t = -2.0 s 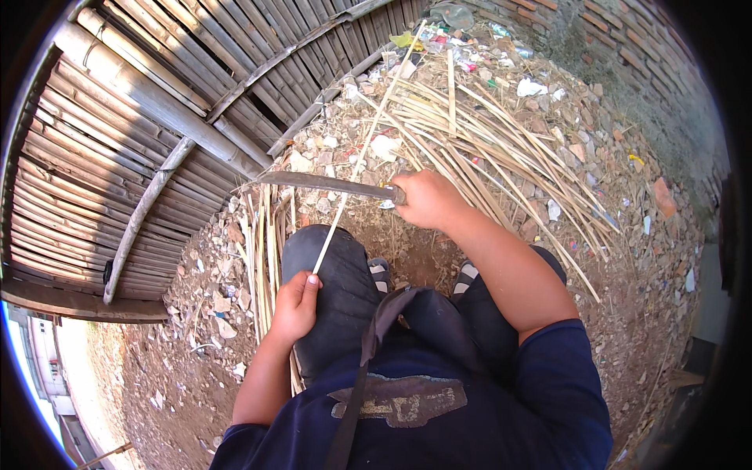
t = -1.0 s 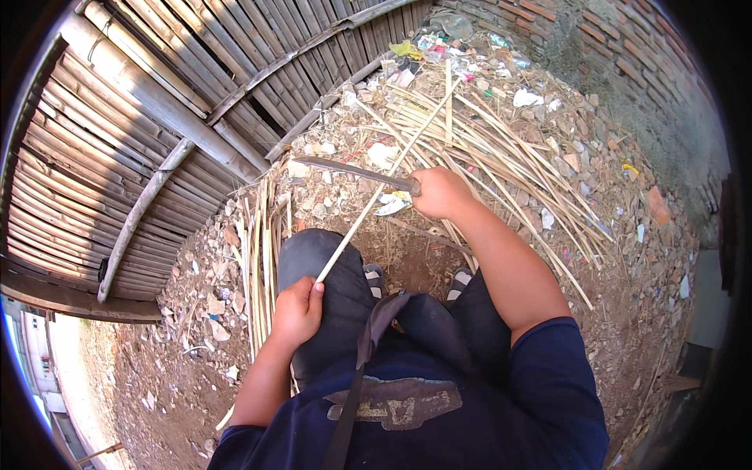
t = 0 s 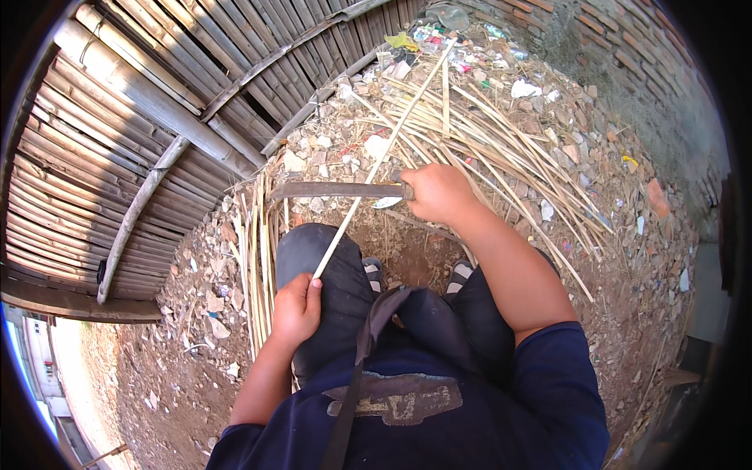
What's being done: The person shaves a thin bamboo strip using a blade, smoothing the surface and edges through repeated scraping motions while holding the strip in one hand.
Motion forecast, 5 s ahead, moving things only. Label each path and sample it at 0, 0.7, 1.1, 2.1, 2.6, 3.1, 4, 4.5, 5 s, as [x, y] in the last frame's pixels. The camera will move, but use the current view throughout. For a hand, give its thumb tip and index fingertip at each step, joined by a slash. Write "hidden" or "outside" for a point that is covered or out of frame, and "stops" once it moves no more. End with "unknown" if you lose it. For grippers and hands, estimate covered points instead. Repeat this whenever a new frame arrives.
machete with dark blade: [348, 190] [369, 156] [349, 202] [336, 222] [331, 227] [347, 186] [372, 158] [365, 164] [343, 200]
thin bamboo strip with one dark side: [364, 188] [362, 195] [353, 214] [333, 241] [341, 239] [344, 239] [348, 237] [347, 236] [342, 232]
left hand: [317, 282]/[318, 286] [318, 281]/[316, 286] [301, 299]/[296, 301] [291, 323]/[282, 324] [291, 325]/[288, 327] [295, 324]/[291, 326] [292, 321]/[290, 328] stops
right hand: [417, 201]/[413, 190] [428, 188]/[422, 177] [416, 212]/[413, 197] [392, 233]/[395, 217] [386, 235]/[393, 222] [395, 217]/[399, 206] [413, 195]/[412, 181] [409, 199]/[410, 183] [400, 222]/[398, 207]

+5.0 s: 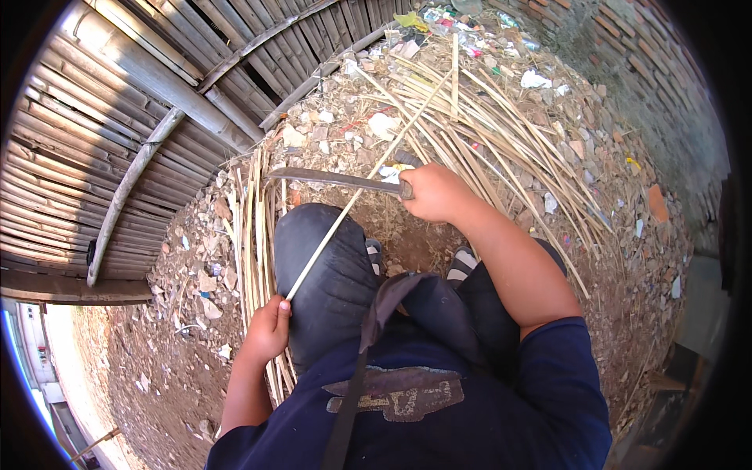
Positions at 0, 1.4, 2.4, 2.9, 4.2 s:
machete with dark blade: [348, 180] [345, 182] [373, 143] [386, 135] [429, 89]
right hand: [408, 206]/[405, 189] [408, 198]/[414, 186] [418, 183]/[421, 173] [428, 178]/[430, 171] [418, 149]/[420, 152]

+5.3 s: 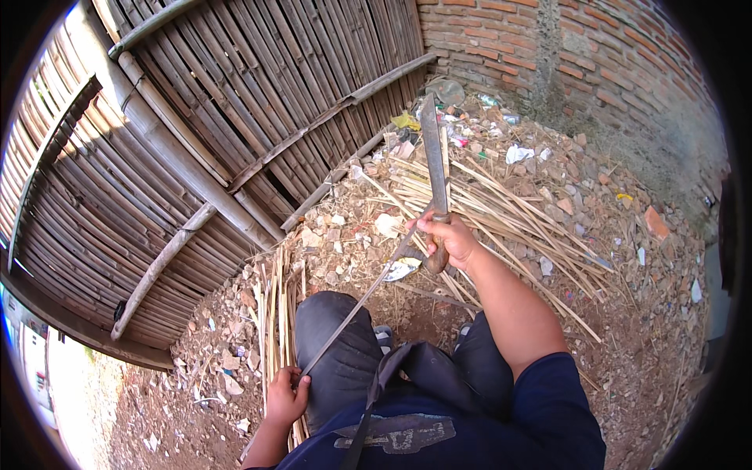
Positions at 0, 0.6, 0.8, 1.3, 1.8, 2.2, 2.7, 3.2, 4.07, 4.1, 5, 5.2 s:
machete with dark blade: [436, 173] [431, 232] [372, 251] [374, 267] [373, 259] [372, 249] [365, 256] [370, 245] [363, 248] [370, 238] [353, 270] [362, 245]
left hand: [306, 379]/[297, 374] [305, 381]/[299, 387] stops
right hand: [420, 222]/[422, 223] [415, 247]/[426, 237] [425, 273]/[425, 255] [422, 282]/[420, 265] [421, 275]/[424, 262] [419, 275]/[423, 263] [415, 274]/[412, 263] [416, 269]/[416, 260] [409, 271]/[411, 262] [409, 267]/[411, 258] [409, 282]/[408, 274] [413, 266]/[414, 261]

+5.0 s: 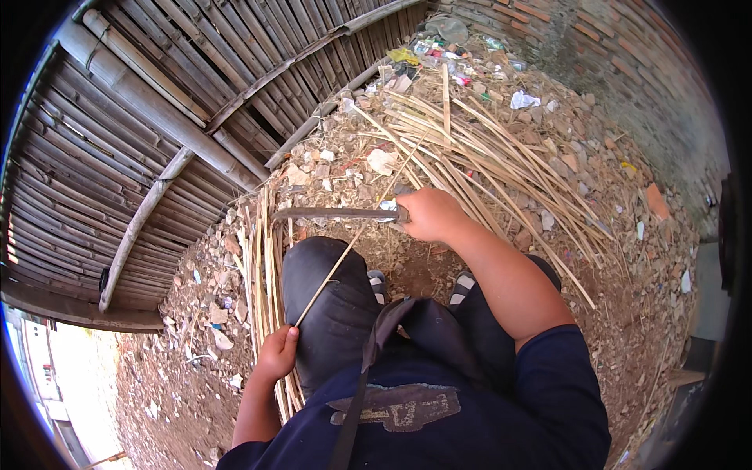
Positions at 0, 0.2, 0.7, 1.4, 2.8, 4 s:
machete with dark blade: [345, 213] [357, 184] [354, 194] [367, 182] [355, 200] [362, 180]
right hand: [409, 227]/[408, 218] [414, 210]/[415, 203] [411, 216]/[411, 208] [416, 210]/[418, 200] [418, 216]/[415, 208] [417, 208]/[416, 198]

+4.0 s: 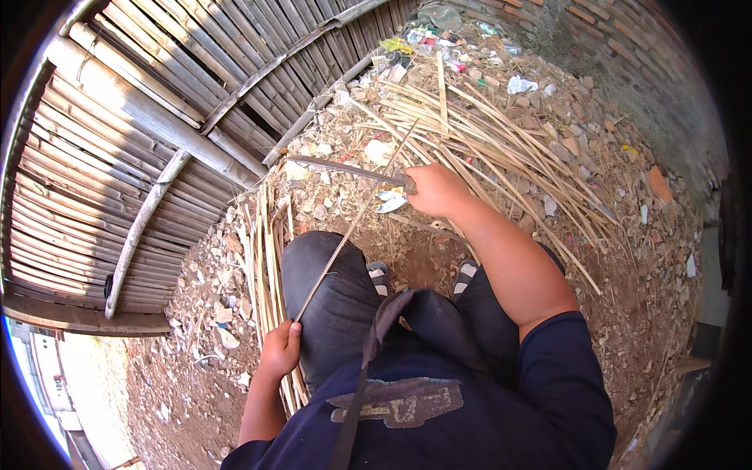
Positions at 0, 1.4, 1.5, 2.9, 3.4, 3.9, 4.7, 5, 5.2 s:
machete with dark blade: [357, 172] [357, 174] [354, 172] [362, 167] [372, 157] [368, 164] [358, 176] stops
right hand: [415, 198]/[413, 188] [418, 199]/[414, 190] [413, 199]/[409, 190] [418, 197]/[416, 183] [421, 191]/[422, 172] [419, 194]/[418, 180] [412, 202]/[414, 192] stops

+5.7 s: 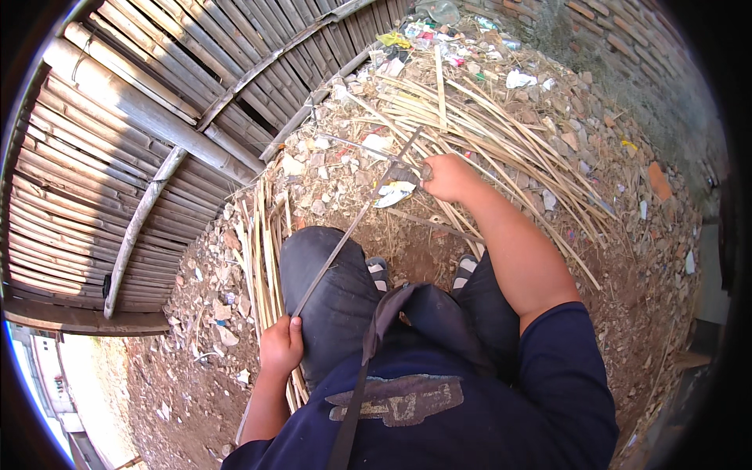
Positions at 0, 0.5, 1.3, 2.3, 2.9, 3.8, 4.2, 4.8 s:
machete with dark blade: [378, 153] [383, 146] [373, 147] [449, 96] [466, 73] [530, 132] [526, 225] [538, 227]
thin bamboo strip with one dark side: [345, 237] [347, 241] [347, 238] [338, 230] [223, 281] [299, 348] hidden hidden
left hand: [297, 318]/[290, 333] [295, 317]/[287, 333] [291, 316]/[289, 334] [291, 315]/[291, 333] [236, 325]/[226, 323] [314, 379]/[319, 385] [287, 374]/[289, 378] [247, 368]/[247, 367]
right hand: [423, 187]/[423, 172] [428, 176]/[428, 165] [416, 186]/[419, 172] [454, 144]/[461, 144] [464, 125]/[475, 129] [536, 179]/[543, 181] [527, 255]/[538, 250] [546, 254]/[554, 246]

